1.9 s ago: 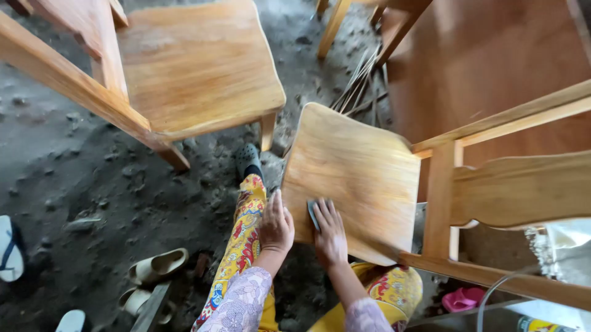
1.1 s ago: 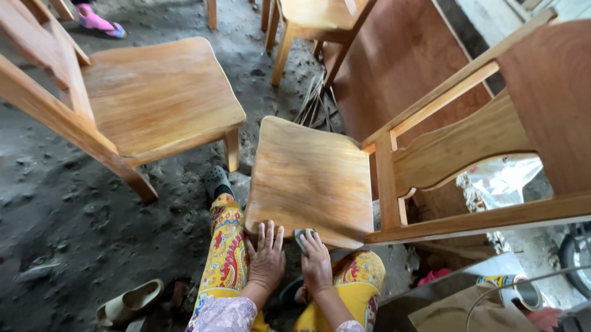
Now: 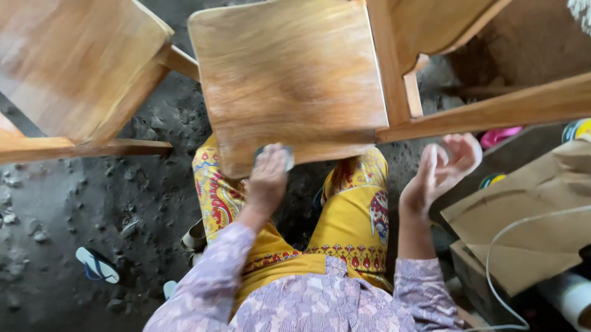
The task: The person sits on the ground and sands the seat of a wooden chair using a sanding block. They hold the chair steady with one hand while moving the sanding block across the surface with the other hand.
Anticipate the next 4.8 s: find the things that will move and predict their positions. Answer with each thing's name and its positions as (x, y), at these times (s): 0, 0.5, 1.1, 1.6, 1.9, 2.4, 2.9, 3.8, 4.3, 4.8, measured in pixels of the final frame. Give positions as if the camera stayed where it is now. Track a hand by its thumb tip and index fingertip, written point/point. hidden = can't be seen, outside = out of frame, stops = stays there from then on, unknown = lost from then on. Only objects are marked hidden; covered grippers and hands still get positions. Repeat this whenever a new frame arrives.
small grey-blue sanding block: (275, 158) (302, 151) (351, 138) (245, 139) (346, 112) (223, 114) (359, 89) (323, 123) (297, 126) (307, 152)
left hand: (281, 167)/(284, 153) (309, 161)/(316, 148) (368, 151)/(374, 136) (260, 142)/(254, 130) (369, 139)/(368, 109) (232, 120)/(226, 106) (384, 105)/(385, 88) (327, 145)/(342, 121) (300, 139)/(311, 124) (319, 167)/(328, 151)
right hand: (431, 143)/(467, 139) (444, 100)/(468, 99) (444, 103)/(466, 102) (449, 103)/(468, 102) (448, 97)/(461, 100) (448, 100)/(462, 104) (456, 99)/(468, 102) stops

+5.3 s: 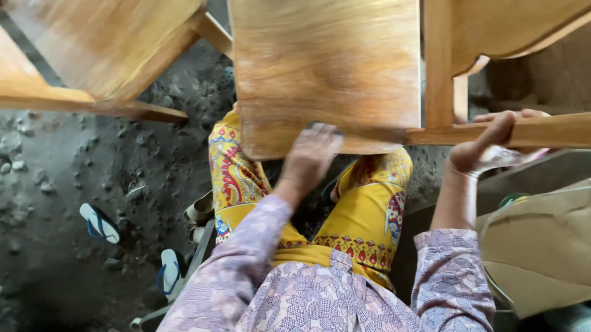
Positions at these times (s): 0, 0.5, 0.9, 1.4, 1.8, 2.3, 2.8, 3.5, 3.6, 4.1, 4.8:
small grey-blue sanding block: (322, 136) (303, 142) (383, 99) (307, 138) (392, 94) (301, 109) (393, 89) (260, 93) (286, 84) (382, 62) (261, 155)
left hand: (330, 151)/(340, 139) (314, 159)/(322, 141) (403, 130)/(408, 102) (311, 156)/(326, 145) (406, 117)/(415, 107) (305, 125)/(317, 118) (412, 108)/(418, 101) (276, 106)/(277, 91) (299, 97)/(307, 83) (387, 79)/(397, 74) (247, 148)/(256, 150)
right hand: (510, 113)/(522, 122) (511, 113)/(520, 121) (510, 107)/(514, 112) (512, 111)/(516, 116) (518, 100)/(519, 108) (516, 100)/(514, 111) (524, 103)/(525, 113) (515, 110)/(515, 117) (515, 109)/(515, 116) (514, 110)/(514, 118) (385, 163)/(406, 159)

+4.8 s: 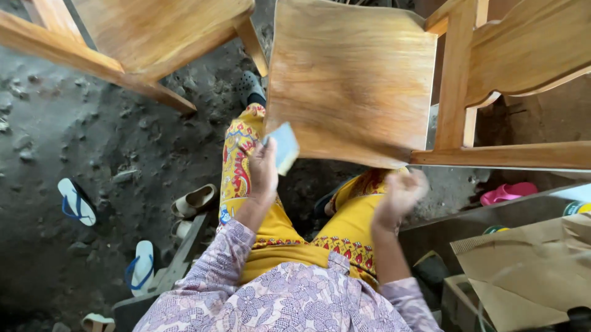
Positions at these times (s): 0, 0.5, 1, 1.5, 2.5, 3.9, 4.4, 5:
small grey-blue sanding block: (282, 148) (319, 161) (345, 150) (383, 163) (361, 164) (389, 167) (366, 156) (305, 135)
left hand: (271, 138)/(278, 142) (302, 161)/(309, 159) (267, 158)/(273, 150) (265, 163)/(272, 156) (254, 161)/(261, 154) (248, 161)/(253, 155) (253, 153)/(254, 145) (274, 96)/(273, 100)
right hand: (393, 174)/(413, 172) (323, 162)/(318, 159) (346, 153)/(340, 140) (380, 167)/(375, 155) (357, 170)/(355, 158) (383, 171)/(385, 159) (369, 163)/(358, 150) (302, 154)/(293, 129)

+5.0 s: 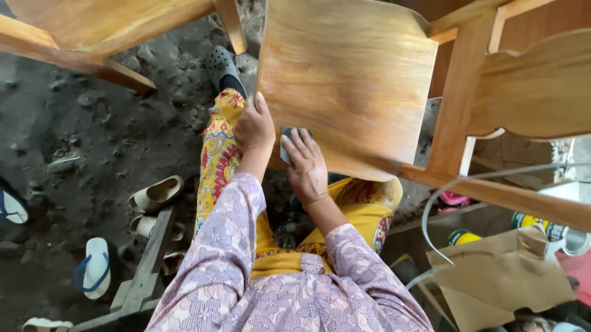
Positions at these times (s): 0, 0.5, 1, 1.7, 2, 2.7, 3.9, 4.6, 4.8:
small grey-blue sanding block: (295, 144) (390, 127) (351, 112) (311, 86) (403, 97) (337, 59) (416, 63) (370, 10) (408, 31)
left hand: (260, 94)/(256, 96) (258, 90)/(260, 104) (257, 92)/(260, 107) stops
right hand: (291, 163)/(283, 137) (380, 129)/(387, 120) (348, 114)/(339, 104) (305, 94)/(300, 82) (395, 100)/(398, 89) (331, 68)/(329, 57) (407, 65)/(412, 55) (362, 12)/(364, 3) (404, 36)/(405, 25)

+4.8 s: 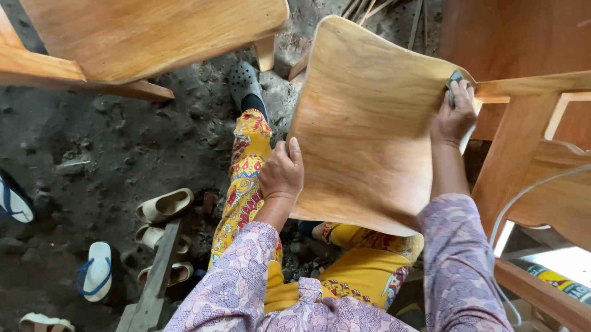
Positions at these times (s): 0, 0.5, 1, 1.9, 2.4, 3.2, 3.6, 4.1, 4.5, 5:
small grey-blue sanding block: (455, 87) (323, 75) (450, 128) (392, 159) (443, 153) (443, 159) (330, 165) (426, 186) (323, 203) (356, 226)
left hand: (295, 140)/(288, 155) (293, 140)/(289, 154) (292, 140)/(288, 152) (294, 140)/(288, 151) (294, 140)/(287, 151) (293, 140)/(287, 149) (295, 140)/(289, 150) (296, 141)/(289, 149) (308, 174)/(298, 153) (353, 228)/(350, 206)
right hand: (450, 92)/(453, 80) (317, 91)/(312, 72) (446, 130)/(445, 121) (384, 159)/(384, 149) (441, 152)/(440, 147) (440, 158)/(436, 150) (326, 177)/(316, 162) (416, 185)/(423, 179) (322, 216)/(320, 204) (368, 227)/(362, 216)

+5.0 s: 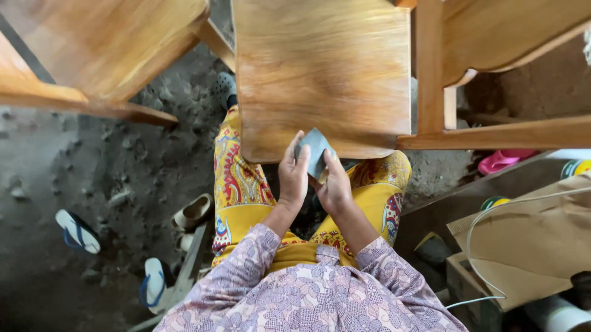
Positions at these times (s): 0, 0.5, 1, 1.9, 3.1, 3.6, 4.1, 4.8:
small grey-blue sanding block: (315, 151) (312, 147) (300, 141) (302, 126) (374, 141) (262, 144) (325, 141) (268, 148)
left hand: (306, 149)/(301, 134) (304, 149)/(307, 141) (309, 156)/(314, 140) (314, 139)/(316, 125) (383, 157)/(394, 147) (271, 159)/(279, 143) (336, 154)/(347, 145) (278, 166)/(287, 151)
right hand: (327, 149)/(324, 146) (336, 156)/(330, 156) (399, 143)/(444, 141) (406, 141)/(431, 130) (398, 145)/(418, 130) (417, 127)/(434, 125) (419, 128)/(435, 129) (423, 127)/(436, 127)

